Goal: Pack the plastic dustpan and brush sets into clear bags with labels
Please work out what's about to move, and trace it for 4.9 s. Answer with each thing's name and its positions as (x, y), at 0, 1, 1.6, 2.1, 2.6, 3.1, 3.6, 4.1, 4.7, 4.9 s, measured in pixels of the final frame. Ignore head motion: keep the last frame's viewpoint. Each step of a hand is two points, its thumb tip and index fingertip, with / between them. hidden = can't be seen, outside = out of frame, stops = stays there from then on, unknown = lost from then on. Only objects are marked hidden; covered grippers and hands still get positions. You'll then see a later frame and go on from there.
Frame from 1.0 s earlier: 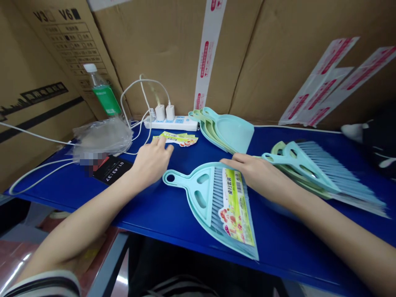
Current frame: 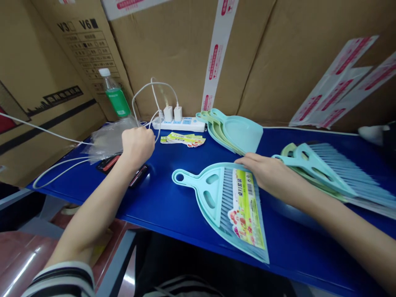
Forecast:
blue dustpan and brush set with label: (229, 204) (240, 196) (241, 202) (241, 202) (237, 202) (231, 200) (229, 201) (221, 203) (224, 194) (221, 198)
clear plastic bag: (114, 139) (159, 158) (172, 183) (177, 173) (180, 170) (177, 177) (179, 180) (179, 181) (175, 178) (181, 185)
left hand: (152, 138)/(149, 143) (181, 189)/(189, 196) (187, 178)/(171, 182) (181, 168)/(176, 174) (186, 165)/(178, 172) (188, 170)/(178, 178) (197, 172)/(186, 181) (197, 167)/(187, 175) (163, 152)/(165, 154) (169, 155)/(176, 155)
right hand: (252, 168)/(231, 167) (266, 159)/(254, 168) (268, 169)/(250, 175) (264, 168)/(251, 174) (266, 170)/(257, 177) (261, 166)/(249, 174) (258, 166)/(247, 174) (242, 167)/(241, 177) (250, 164)/(251, 174) (249, 166)/(249, 175)

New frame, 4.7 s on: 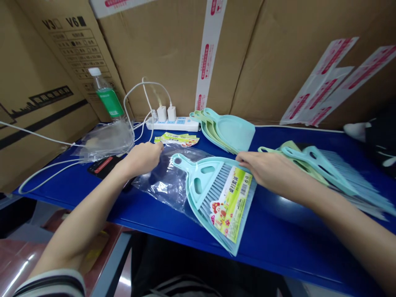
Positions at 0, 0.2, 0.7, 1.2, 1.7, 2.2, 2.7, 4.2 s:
blue dustpan and brush set with label: (217, 194) (214, 197) (211, 197) (209, 197) (204, 184) (202, 181) (196, 179) (198, 180)
clear plastic bag: (168, 179) (175, 185) (179, 191) (182, 193) (183, 184) (193, 186) (204, 190) (208, 188)
left hand: (155, 153)/(159, 155) (162, 156)/(170, 156) (170, 159)/(176, 159) (168, 160)/(174, 159) (162, 158)/(166, 155) (158, 158)/(163, 156) (152, 156)/(157, 156) (169, 162)/(170, 164)
right hand: (242, 163)/(243, 172) (240, 165)/(241, 174) (233, 165)/(230, 172) (227, 164)/(220, 172) (228, 162)/(219, 150) (228, 164)/(221, 148) (231, 169)/(220, 157) (218, 178)/(214, 167)

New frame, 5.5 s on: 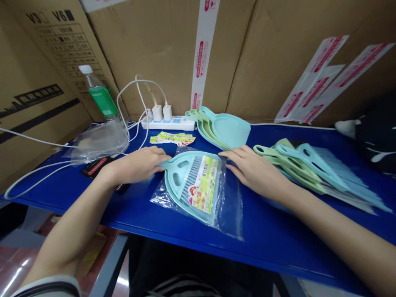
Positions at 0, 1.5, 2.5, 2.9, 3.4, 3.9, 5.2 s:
blue dustpan and brush set with label: (192, 180) (204, 170) (205, 171) (205, 172) (204, 173) (205, 175) (207, 176)
clear plastic bag: (200, 190) (208, 182) (208, 185) (209, 186) (208, 184) (207, 182) (208, 181)
left hand: (164, 168)/(171, 164) (178, 191)/(180, 212) (184, 193)/(181, 201) (184, 234)/(186, 204) (181, 202)/(185, 209) (187, 196)/(183, 204) (188, 183)/(182, 187)
right hand: (226, 164)/(217, 158) (231, 182)/(244, 178) (231, 198)/(246, 191) (230, 202)/(247, 194) (230, 203)/(247, 196) (231, 210)/(247, 201) (231, 198)/(242, 202)

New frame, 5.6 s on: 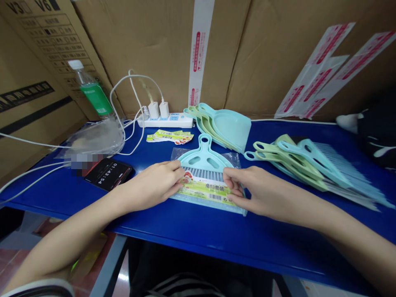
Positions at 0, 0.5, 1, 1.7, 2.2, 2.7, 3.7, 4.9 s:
blue dustpan and brush set with label: (205, 176) (205, 176) (205, 175) (205, 176) (205, 176) (204, 176) (207, 175) (206, 188)
clear plastic bag: (207, 181) (206, 181) (206, 180) (206, 181) (206, 181) (206, 180) (209, 180) (209, 193)
left hand: (183, 183)/(178, 187) (174, 178)/(177, 183) (178, 182)/(200, 188) (165, 176)/(182, 187) (168, 177)/(168, 186) (168, 179)/(167, 181) (180, 190)/(161, 197) (175, 196)/(171, 204)
right hand: (230, 192)/(237, 194) (236, 189)/(229, 191) (233, 188)/(203, 191) (244, 187)/(228, 200) (237, 187)/(244, 198) (241, 187)/(237, 187) (243, 171)/(240, 172) (230, 153)/(228, 150)

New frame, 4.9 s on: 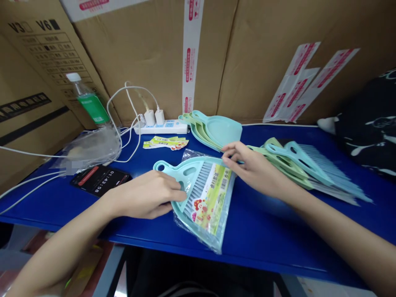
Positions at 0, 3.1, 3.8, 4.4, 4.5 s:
blue dustpan and brush set with label: (201, 191) hidden (269, 134) stops
clear plastic bag: (204, 196) hidden (274, 136) stops
light blue hand brush: (305, 163) (305, 163) (356, 182) (342, 174) (333, 175)
left hand: (172, 201)/(168, 209) (184, 191)/(182, 194) (194, 177)/(196, 178) (221, 141)/(217, 148) (222, 141)/(218, 147)

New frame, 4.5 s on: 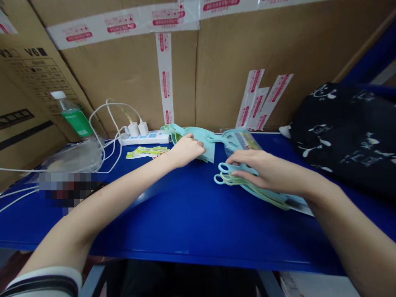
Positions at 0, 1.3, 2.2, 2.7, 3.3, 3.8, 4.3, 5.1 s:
light blue dustpan: (201, 140) (171, 189) (181, 210) (182, 208) stops
light blue hand brush: (261, 176) (205, 171) (166, 201) (165, 198) stops
left hand: (196, 150)/(193, 156) (177, 216)/(175, 219) (183, 241)/(189, 236) (184, 236)/(188, 236) (151, 178)/(147, 189) (152, 182)/(157, 188) (153, 183)/(158, 187) (153, 185)/(156, 189)
right hand: (231, 171)/(227, 173) (182, 182)/(183, 181) (153, 195)/(150, 185) (165, 202)/(153, 189) (163, 206)/(156, 186) (164, 215)/(152, 187) stops

